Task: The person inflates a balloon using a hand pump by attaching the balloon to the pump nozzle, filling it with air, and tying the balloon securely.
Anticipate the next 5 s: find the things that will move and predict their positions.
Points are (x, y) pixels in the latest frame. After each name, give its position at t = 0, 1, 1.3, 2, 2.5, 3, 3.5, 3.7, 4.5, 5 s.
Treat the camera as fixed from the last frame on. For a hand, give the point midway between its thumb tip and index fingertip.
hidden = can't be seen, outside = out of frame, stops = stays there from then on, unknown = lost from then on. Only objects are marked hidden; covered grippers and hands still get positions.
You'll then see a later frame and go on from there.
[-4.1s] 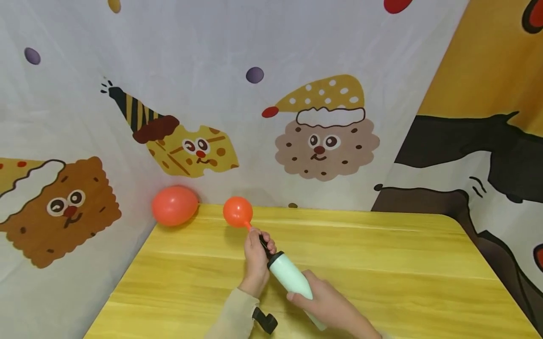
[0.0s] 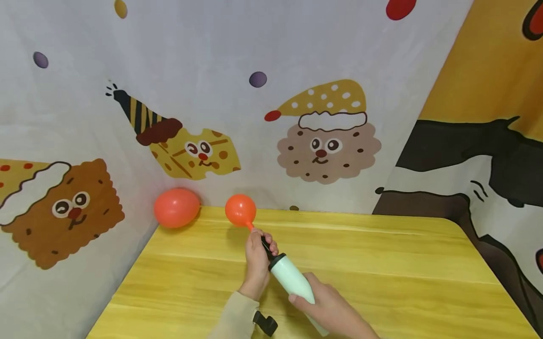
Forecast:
small orange-red balloon: (240, 210) (225, 209) (234, 214) (235, 213) (208, 204) (226, 211) (235, 209) (230, 206) (221, 208) (236, 209)
mint green hand pump: (289, 277) (306, 300) (303, 294) (294, 286) (309, 299) (293, 287) (285, 276) (291, 281) (302, 294) (290, 275)
left hand: (261, 233) (244, 229) (257, 235) (255, 234) (233, 221) (250, 231) (257, 232) (252, 227) (243, 225) (260, 231)
right hand: (294, 290) (313, 319) (310, 310) (301, 302) (317, 313) (301, 302) (291, 290) (298, 295) (309, 308) (294, 286)

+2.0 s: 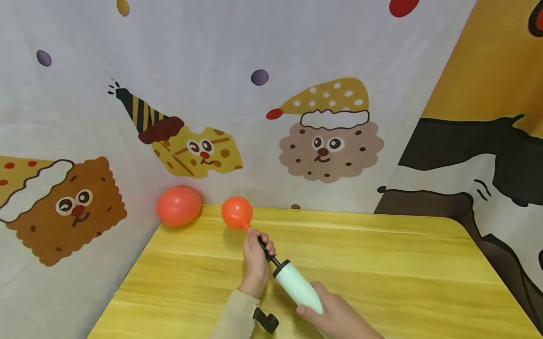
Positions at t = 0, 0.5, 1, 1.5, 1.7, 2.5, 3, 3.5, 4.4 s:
small orange-red balloon: (237, 212) (210, 203) (227, 209) (237, 208) (231, 204) (222, 207) (238, 208) (222, 204) (236, 211)
mint green hand pump: (295, 284) (310, 297) (295, 286) (287, 275) (292, 279) (303, 293) (292, 273) (299, 289) (296, 294)
left hand: (256, 233) (235, 219) (252, 229) (259, 230) (254, 226) (245, 224) (262, 229) (245, 224) (256, 235)
right hand: (302, 301) (318, 312) (302, 300) (293, 288) (299, 293) (310, 306) (296, 285) (309, 304) (302, 312)

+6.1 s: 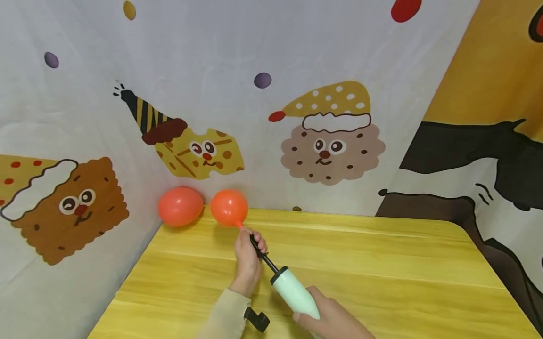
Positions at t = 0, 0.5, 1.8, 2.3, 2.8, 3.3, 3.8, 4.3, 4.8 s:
small orange-red balloon: (229, 208) (236, 210) (237, 210) (232, 206) (224, 209) (242, 211) (227, 206) (218, 207) (223, 208)
mint green hand pump: (292, 291) (284, 281) (289, 281) (287, 283) (302, 300) (291, 284) (287, 286) (295, 299) (290, 290)
left hand: (251, 232) (257, 234) (262, 236) (252, 229) (246, 230) (264, 238) (248, 228) (240, 228) (249, 232)
right hand: (298, 307) (289, 297) (295, 296) (293, 299) (310, 316) (295, 297) (295, 301) (303, 313) (296, 301)

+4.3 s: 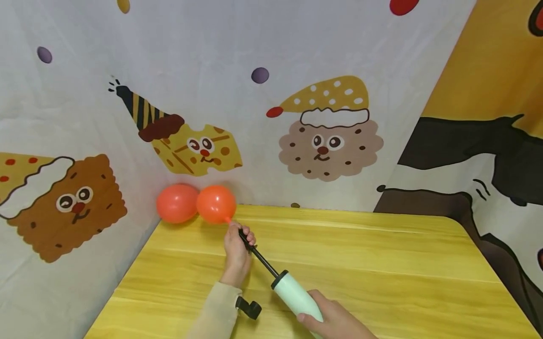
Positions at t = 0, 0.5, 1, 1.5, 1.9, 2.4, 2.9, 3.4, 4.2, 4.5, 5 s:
small orange-red balloon: (216, 204) (221, 205) (233, 203) (207, 193) (222, 199) (240, 205) (221, 196) (228, 198) (238, 208) (225, 199) (232, 205)
mint green hand pump: (294, 295) (289, 286) (284, 277) (288, 287) (296, 294) (288, 277) (289, 282) (296, 290) (287, 279) (294, 285) (299, 294)
left hand: (238, 225) (247, 229) (256, 231) (234, 216) (248, 224) (262, 232) (246, 221) (251, 221) (258, 232) (250, 221) (257, 229)
right hand: (301, 308) (294, 297) (287, 288) (295, 302) (301, 307) (291, 290) (295, 297) (301, 302) (289, 291) (301, 298) (304, 308)

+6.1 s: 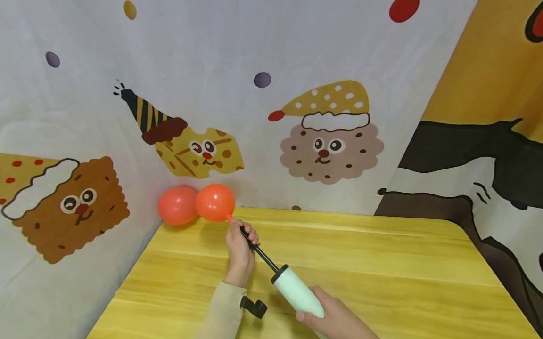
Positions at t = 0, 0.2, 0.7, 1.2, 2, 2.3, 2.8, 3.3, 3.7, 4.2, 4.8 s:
small orange-red balloon: (215, 202) (219, 204) (236, 207) (239, 209) (222, 204) (230, 207) (236, 210) (233, 209) (235, 207) (222, 200) (260, 201)
mint green hand pump: (294, 289) (299, 295) (292, 286) (288, 282) (298, 298) (292, 288) (285, 279) (281, 278) (282, 277) (296, 287) (356, 278)
left hand: (242, 224) (241, 225) (260, 234) (262, 235) (244, 227) (254, 233) (259, 236) (252, 230) (252, 228) (240, 221) (260, 235)
right hand: (302, 305) (306, 312) (297, 299) (291, 294) (305, 312) (295, 300) (289, 291) (285, 291) (287, 289) (303, 300) (363, 288)

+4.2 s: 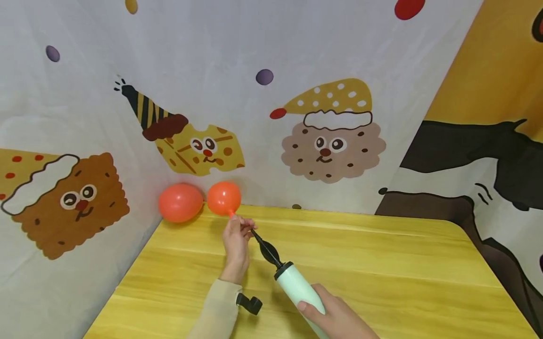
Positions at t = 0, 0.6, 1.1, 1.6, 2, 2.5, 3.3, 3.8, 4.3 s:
small orange-red balloon: (223, 198) (261, 200) (270, 216) (272, 221) (287, 222) (307, 229) (310, 224) (326, 217) (303, 219)
mint green hand pump: (296, 286) (357, 278) (390, 275) (391, 276) (397, 282) stops
left hand: (241, 219) (260, 234) (263, 250) (264, 253) (276, 255) (295, 262) (299, 268) (294, 280) (300, 283)
right hand: (304, 299) (364, 287) (399, 288) (399, 284) (346, 266) (298, 251) (297, 244) (316, 231) (299, 239)

